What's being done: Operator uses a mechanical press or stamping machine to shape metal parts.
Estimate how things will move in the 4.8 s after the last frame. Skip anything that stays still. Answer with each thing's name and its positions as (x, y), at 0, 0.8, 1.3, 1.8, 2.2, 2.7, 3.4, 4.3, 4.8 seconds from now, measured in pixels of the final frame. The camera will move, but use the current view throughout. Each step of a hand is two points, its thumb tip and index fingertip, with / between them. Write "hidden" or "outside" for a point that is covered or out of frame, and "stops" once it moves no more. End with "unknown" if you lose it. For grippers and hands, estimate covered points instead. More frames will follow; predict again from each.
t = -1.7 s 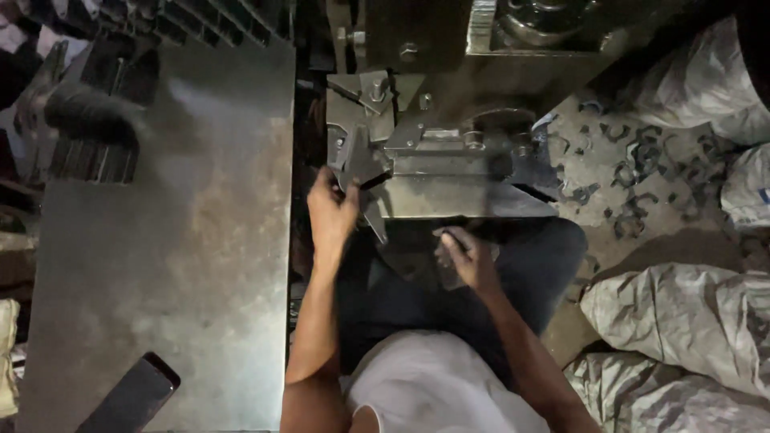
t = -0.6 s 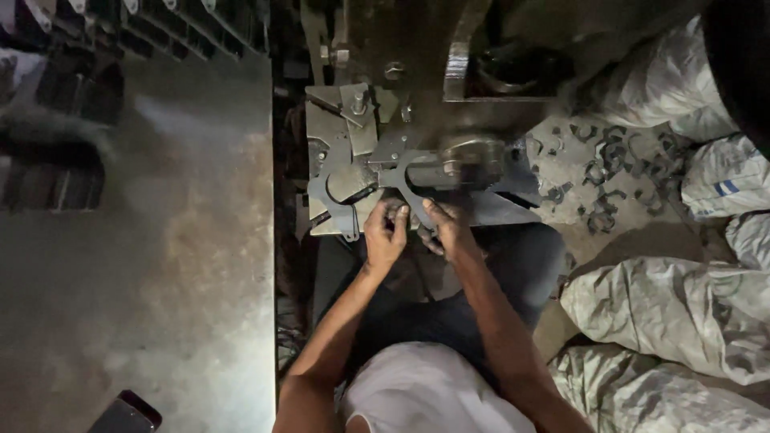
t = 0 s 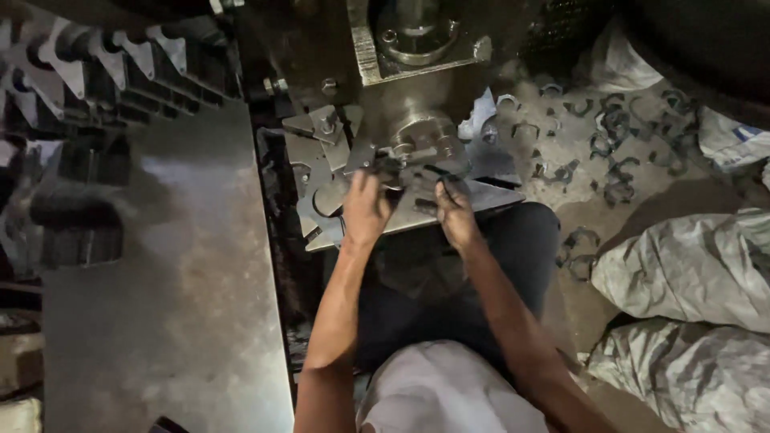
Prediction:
flat notched steel plate: (409, 179) (412, 186) (409, 185) (421, 170) (424, 159) (408, 167) (409, 171) hidden hidden
left hand: (380, 189)/(381, 177) (399, 209)/(402, 204) (400, 214)/(401, 211) (404, 219)/(411, 200) (403, 178)/(394, 166) (378, 189)/(376, 184) (379, 186)/(375, 181) (293, 208)/(283, 206) (308, 204)/(293, 204)
right hand: (438, 185)/(425, 179) (423, 212)/(416, 199) (415, 216)/(409, 203) (422, 194)/(437, 169) (428, 189)/(442, 169) (433, 171)/(433, 163) (429, 174)/(434, 164) (461, 208)/(462, 198) (415, 249)/(411, 255)

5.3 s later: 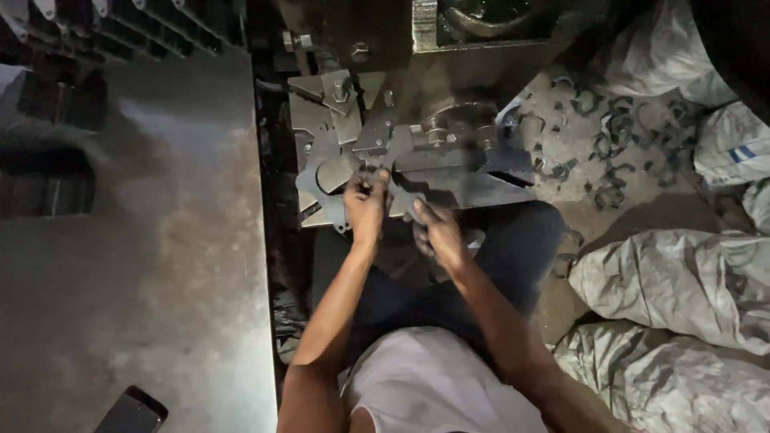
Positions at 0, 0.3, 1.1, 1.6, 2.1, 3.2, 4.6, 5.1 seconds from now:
flat notched steel plate: (392, 182) (380, 175) (408, 158) (413, 145) (421, 143) (431, 122) (533, 166) hidden
flat notched steel plate: (308, 184) (308, 184) (308, 184) (308, 184) (308, 184) (308, 184) (307, 161) (383, 174)
left hand: (385, 174)/(380, 185) (375, 184)/(373, 188) (387, 163)/(387, 146) (390, 164)/(396, 158) (391, 172)/(394, 166) (408, 161)/(386, 128) (298, 149)/(288, 153) (379, 169)/(377, 182)
right hand: (419, 201)/(411, 221) (410, 195)/(409, 208) (436, 169)/(427, 173) (412, 178)/(407, 165) (405, 176)/(403, 161) (444, 161)/(449, 144) (525, 176)/(539, 153) (406, 198)/(403, 214)

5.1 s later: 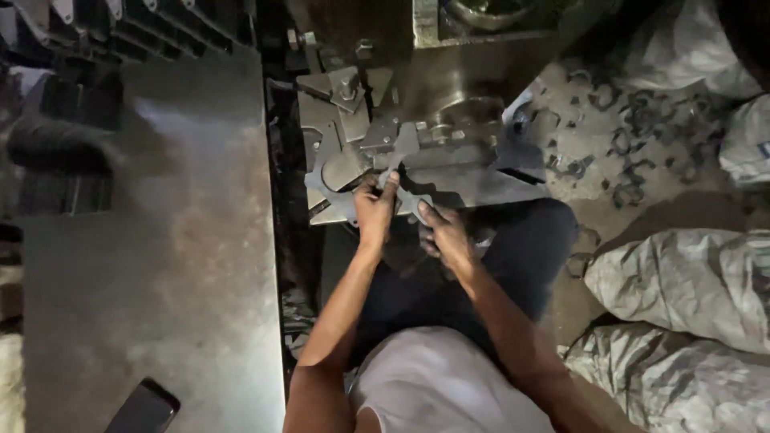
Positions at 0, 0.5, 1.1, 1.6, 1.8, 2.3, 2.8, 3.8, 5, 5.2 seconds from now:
flat notched steel plate: (398, 180) (390, 169) (423, 152) (438, 149) (445, 149) (442, 153) (464, 130) (443, 138) hidden hidden
flat notched steel plate: (315, 184) (315, 184) (315, 184) (315, 184) (315, 184) (315, 184) (315, 184) (315, 184) (329, 162) (363, 174)
left hand: (394, 175)/(392, 187) (388, 185)/(388, 189) (401, 169)/(404, 149) (413, 168)/(416, 163) (414, 179)/(415, 176) (414, 187)/(418, 179) (436, 156)/(453, 132) (405, 156)/(402, 152) (328, 160)/(298, 154) (359, 184)/(338, 170)
right hand: (422, 203)/(419, 219) (423, 187)/(419, 197) (457, 164)/(442, 166) (433, 183)/(425, 175) (438, 180)/(429, 173) (433, 175)/(434, 152) (455, 160)/(468, 144) (464, 150)/(463, 137) (503, 179)/(497, 181) (444, 215)/(436, 232)

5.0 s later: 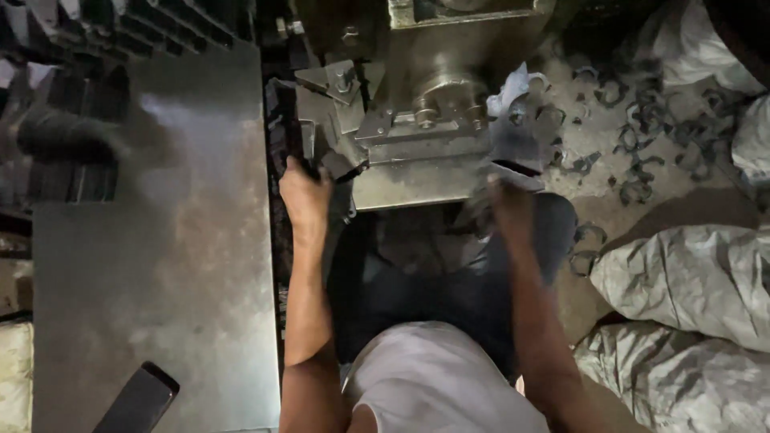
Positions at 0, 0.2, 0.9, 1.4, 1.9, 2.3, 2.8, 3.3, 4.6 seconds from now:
flat notched steel plate: (322, 168) (355, 179) (373, 176) (389, 166) (399, 165) (412, 151) (421, 159) (417, 154) (440, 147)
left hand: (322, 166)/(293, 160) (353, 190)/(331, 176) (379, 196)/(375, 195) (379, 197)/(368, 187) (380, 160)/(377, 153) (387, 165)/(390, 162) (392, 181)/(395, 175) (399, 185)/(396, 181) (405, 165)/(404, 157)
right hand: (497, 183)/(491, 185) (439, 219)/(432, 236) (407, 192)/(407, 206) (421, 174)/(409, 187) (440, 163)/(425, 154) (417, 190)/(407, 184) (419, 191)/(416, 174) (422, 179)/(408, 165) (474, 161)/(468, 145)

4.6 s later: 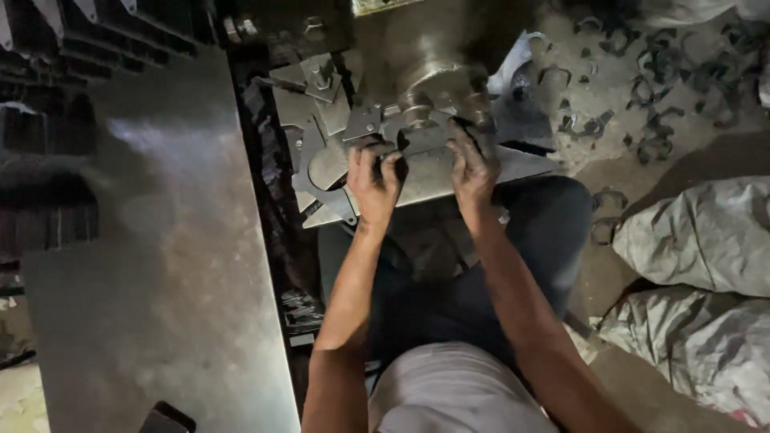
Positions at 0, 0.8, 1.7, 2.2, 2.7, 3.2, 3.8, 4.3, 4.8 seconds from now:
flat notched steel plate: (302, 183) (302, 183) (310, 180) (363, 195) (335, 183) (341, 177) (358, 176) (384, 151) (391, 158)
left hand: (387, 156)/(384, 147) (382, 158)/(370, 147) (298, 173)/(282, 168) (357, 189)/(348, 190) (348, 190)/(344, 190) (353, 196)/(351, 195) (344, 166)/(346, 164) (360, 175)/(364, 170) (359, 178)/(362, 174)
right hand: (462, 143)/(454, 125) (448, 139)/(462, 122) (418, 175)/(418, 185) (417, 206)/(422, 226) (382, 195)/(383, 214) (397, 178)/(392, 186) (427, 166)/(420, 164) (380, 185)/(373, 173) (381, 189)/(374, 181)

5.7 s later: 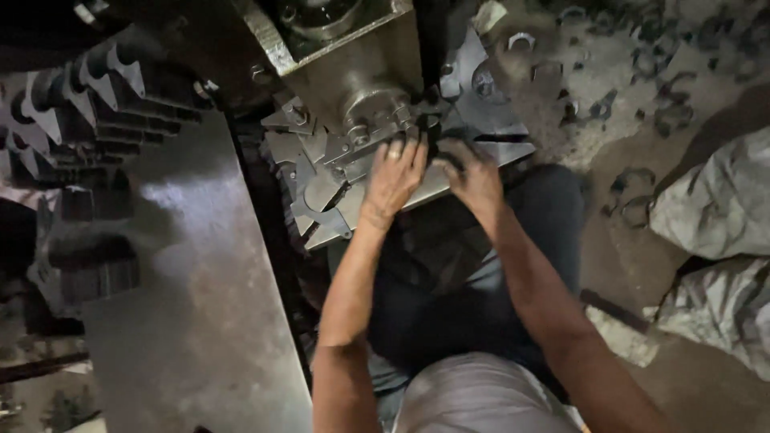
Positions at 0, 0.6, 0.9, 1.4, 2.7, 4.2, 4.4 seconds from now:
flat notched steel plate: (427, 140) (410, 132) (410, 135) (413, 149) hidden hidden hidden
flat notched steel plate: (301, 208) (301, 208) (301, 208) (301, 208) (369, 210) (376, 197) (377, 201)
left hand: (414, 160)/(420, 134) (385, 181)/(380, 171) (384, 176)/(380, 169) (383, 174)/(377, 169) (367, 205)/(370, 217) (351, 193)/(347, 188) (362, 196)/(365, 190)
right hand: (438, 157)/(445, 139) (448, 148)/(439, 137) (453, 148)/(443, 138) (443, 149)/(444, 140) (403, 216)/(405, 233) (427, 180)/(412, 179) (414, 212)/(404, 216)

